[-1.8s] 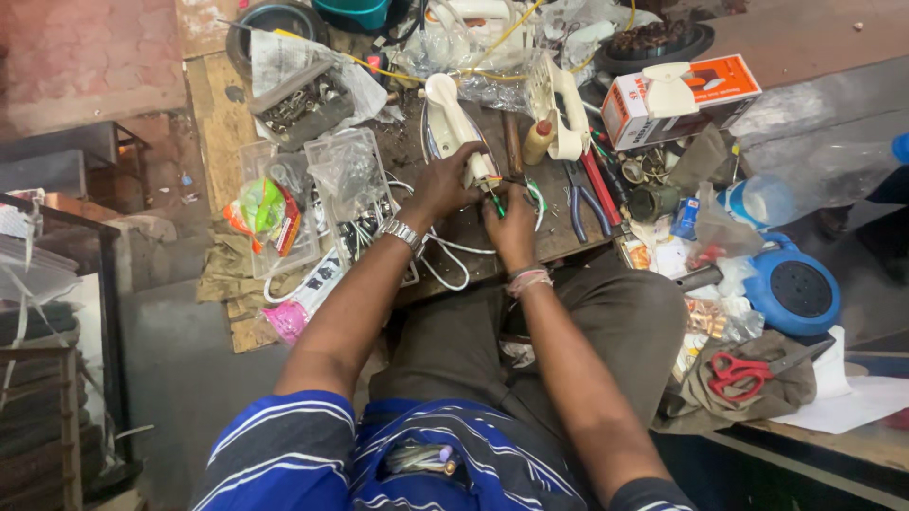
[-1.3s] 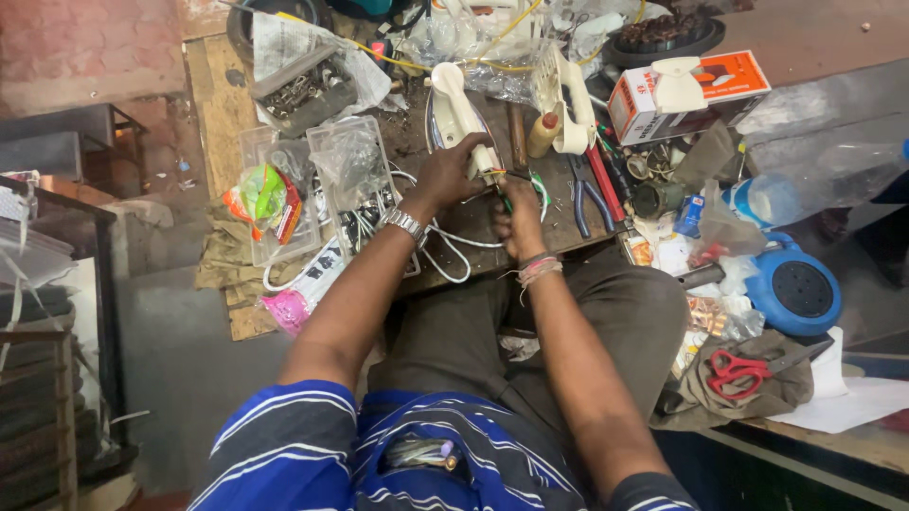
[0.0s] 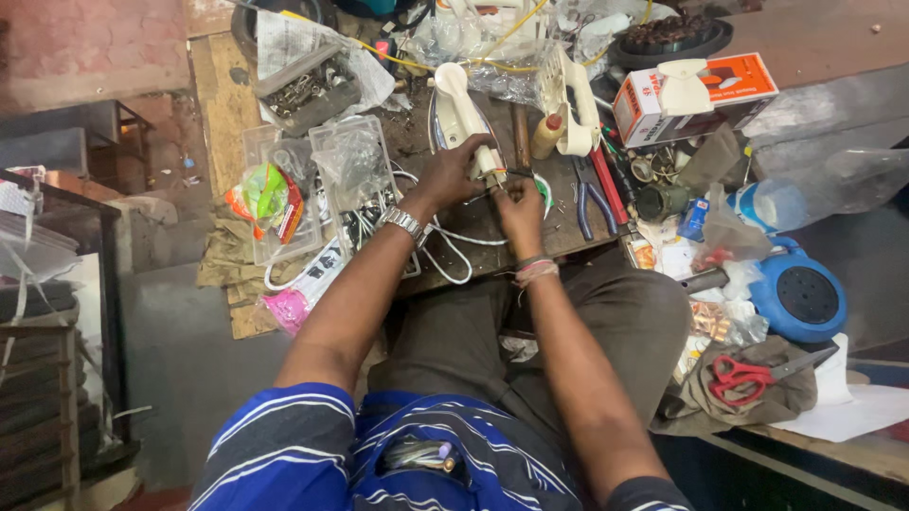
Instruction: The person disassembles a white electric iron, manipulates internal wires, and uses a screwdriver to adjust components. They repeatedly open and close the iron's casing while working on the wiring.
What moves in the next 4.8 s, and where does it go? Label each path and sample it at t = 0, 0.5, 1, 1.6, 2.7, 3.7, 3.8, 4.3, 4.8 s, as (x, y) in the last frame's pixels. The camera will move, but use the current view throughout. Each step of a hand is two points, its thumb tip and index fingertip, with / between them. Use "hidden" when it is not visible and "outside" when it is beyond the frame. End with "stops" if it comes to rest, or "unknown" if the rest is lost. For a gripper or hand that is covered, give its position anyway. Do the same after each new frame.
left hand: (484, 187)/(489, 142) (487, 186)/(489, 141) (484, 191)/(490, 143) (481, 189)/(492, 145) (465, 179)/(489, 134) (462, 178)/(482, 120) (462, 179)/(482, 122) (462, 176)/(482, 120) (471, 178)/(479, 118)

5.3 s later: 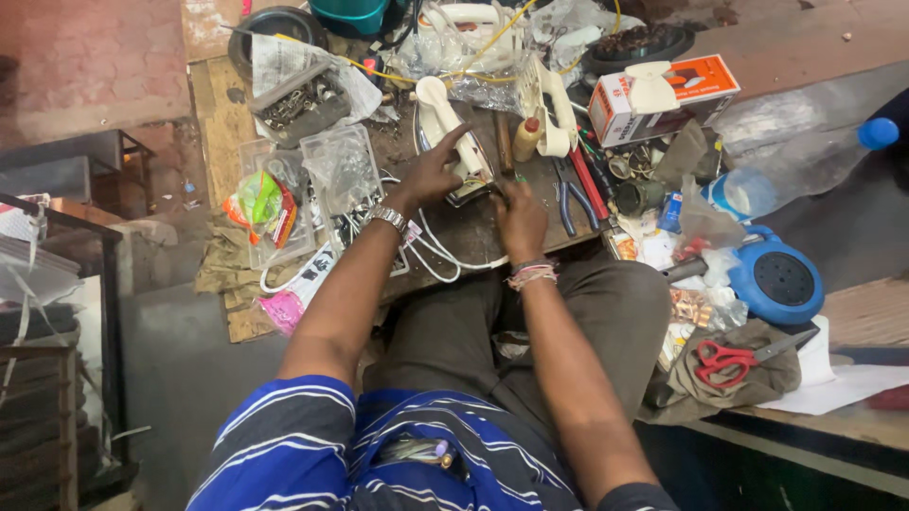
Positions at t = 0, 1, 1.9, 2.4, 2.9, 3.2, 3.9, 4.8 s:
white electric iron: (449, 138) (445, 138) (480, 168) (475, 159) (478, 161) (488, 160) (493, 186) (479, 188)
small green screwdriver: (500, 193) (504, 186) (528, 157) (526, 178) hidden hidden hidden (536, 190)
left hand: (457, 181)/(466, 123) (464, 177)/(466, 127) (481, 142)/(499, 126) (482, 154)/(486, 119) (477, 137)/(483, 116) (488, 188)/(492, 116) (481, 235)/(504, 164) (466, 226)/(474, 159)
right hand: (493, 196)/(500, 184) (502, 195)/(506, 180) (526, 165)/(538, 160) (510, 173)/(516, 160) (490, 205)/(508, 149) (511, 204)/(520, 158) (523, 222)/(533, 179) (590, 205)/(592, 186)

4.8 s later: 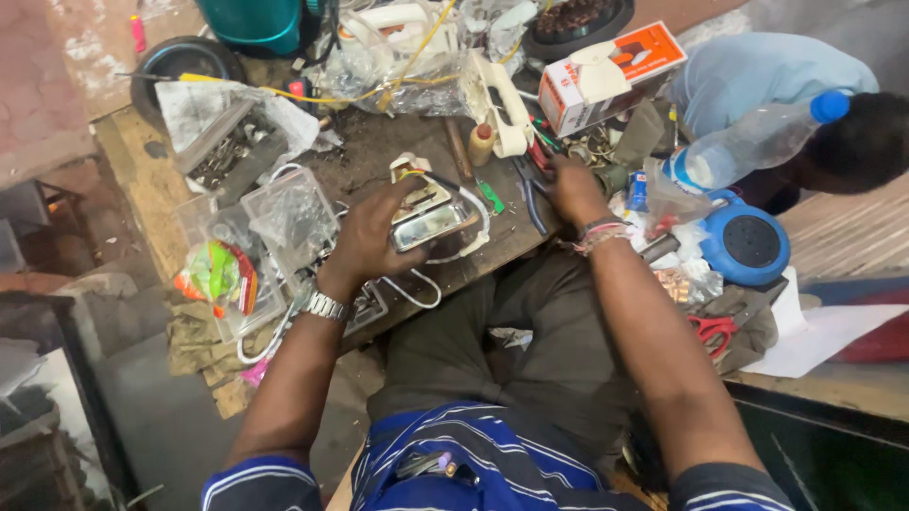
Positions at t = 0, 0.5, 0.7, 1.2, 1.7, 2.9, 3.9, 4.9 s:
white electric iron: (428, 209) (441, 208) stops
black-handled screwdriver: hidden hidden (556, 149) (697, 82) (538, 148) (496, 165) (477, 161) (465, 156)
left hand: (423, 249)/(416, 180) (446, 253)/(438, 182) (459, 250)/(451, 180) (451, 246)/(445, 174) (450, 252)/(448, 179) (454, 251)/(444, 179) (451, 250)/(445, 182) (446, 250)/(443, 184)
right hand: (547, 188)/(546, 167) (558, 161)/(564, 150) (550, 153)/(568, 129) (659, 89)/(764, 22) (533, 169)/(566, 101) (510, 175)/(498, 132) (501, 185)/(465, 131) (466, 177)/(459, 109)

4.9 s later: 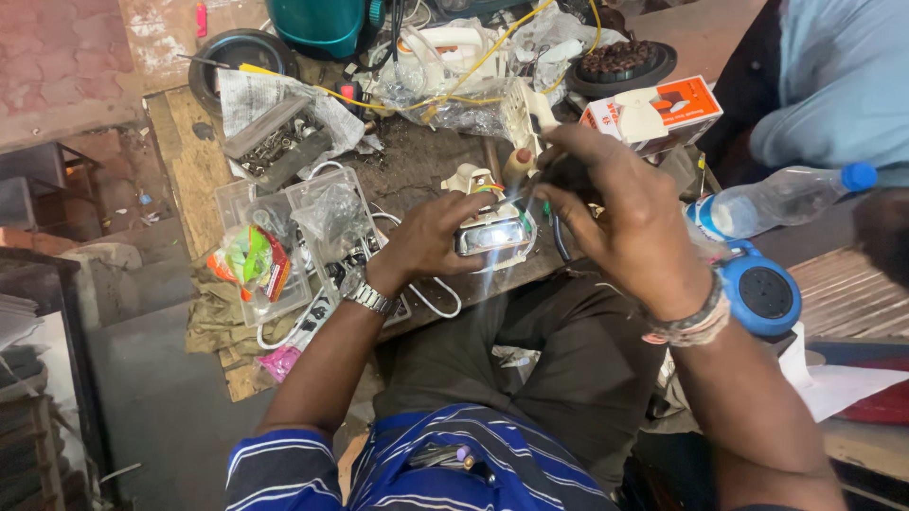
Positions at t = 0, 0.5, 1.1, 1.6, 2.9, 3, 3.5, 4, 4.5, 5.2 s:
black-handled screwdriver: (554, 173) (581, 168) (564, 173) (553, 171) (533, 178) (532, 179) (536, 176) (547, 171) (546, 172) (561, 158)
right hand: (542, 193)/(555, 130) (576, 186)/(591, 134) (559, 190)/(567, 135) (549, 187)/(551, 129) (556, 212)/(534, 189) (553, 207)/(528, 180) (544, 198)/(518, 148) (544, 191)/(530, 150) (544, 195)/(532, 148) (559, 183)/(554, 122)

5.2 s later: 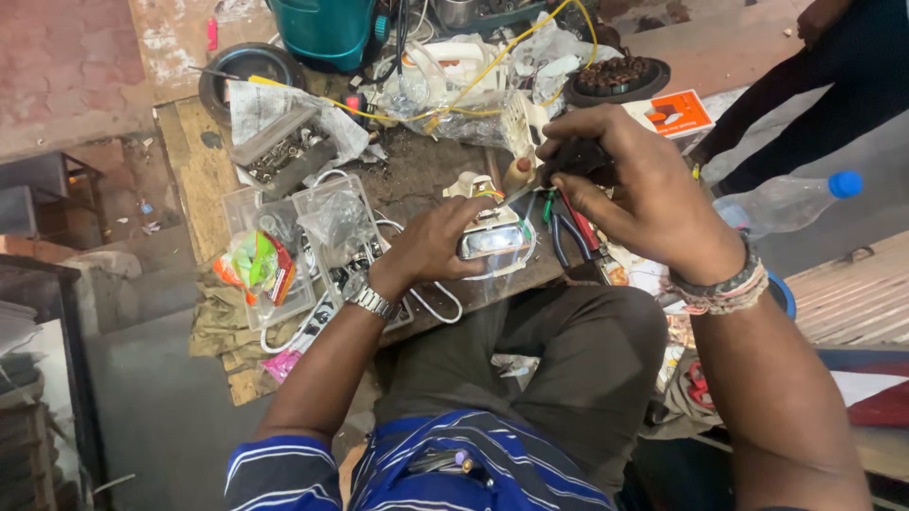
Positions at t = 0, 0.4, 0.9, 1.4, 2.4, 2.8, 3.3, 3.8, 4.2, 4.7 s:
black-handled screwdriver: (565, 162) (557, 169) (551, 175) (546, 174) (535, 172) (538, 177) (522, 210) (628, 192) (622, 204) (573, 198)
right hand: (563, 186)/(560, 127) (556, 191)/(554, 141) (552, 193)/(545, 149) (556, 204)/(531, 157) (530, 193)/(511, 128) (539, 198)/(533, 143) (526, 233)/(516, 187) (616, 214)/(663, 154) (621, 230)/(653, 181) (574, 221)/(569, 179)

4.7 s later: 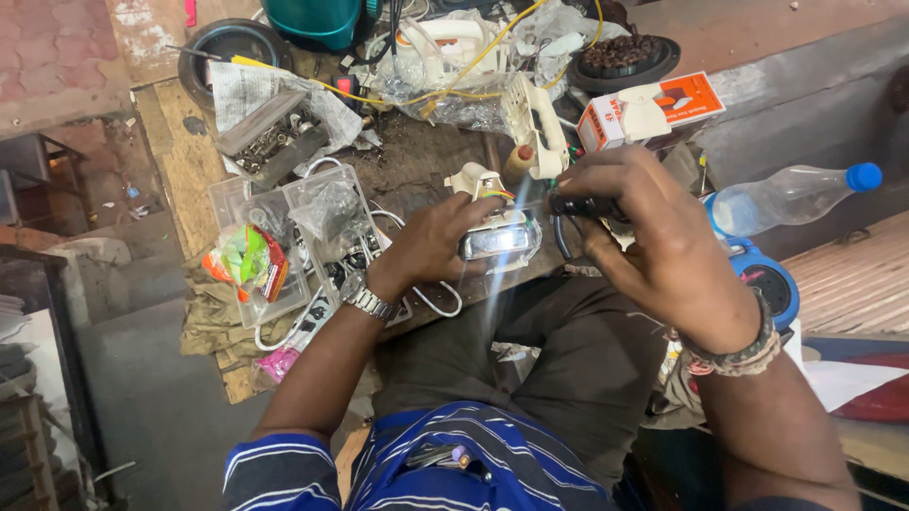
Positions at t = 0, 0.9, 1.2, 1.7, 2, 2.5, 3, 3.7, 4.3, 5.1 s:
black-handled screwdriver: (578, 206) (565, 171) (543, 183) (552, 174) (550, 187) (550, 192) (533, 204) (540, 192) (533, 200) (545, 193)
right hand: (579, 229)/(574, 186) (562, 196)/(560, 142) (548, 202)/(528, 152) (527, 192)/(548, 140) (554, 209)/(540, 166) (549, 205)/(539, 163) (548, 214)/(523, 189) (544, 205)/(532, 153) (550, 210)/(528, 166) (531, 203)/(553, 148)

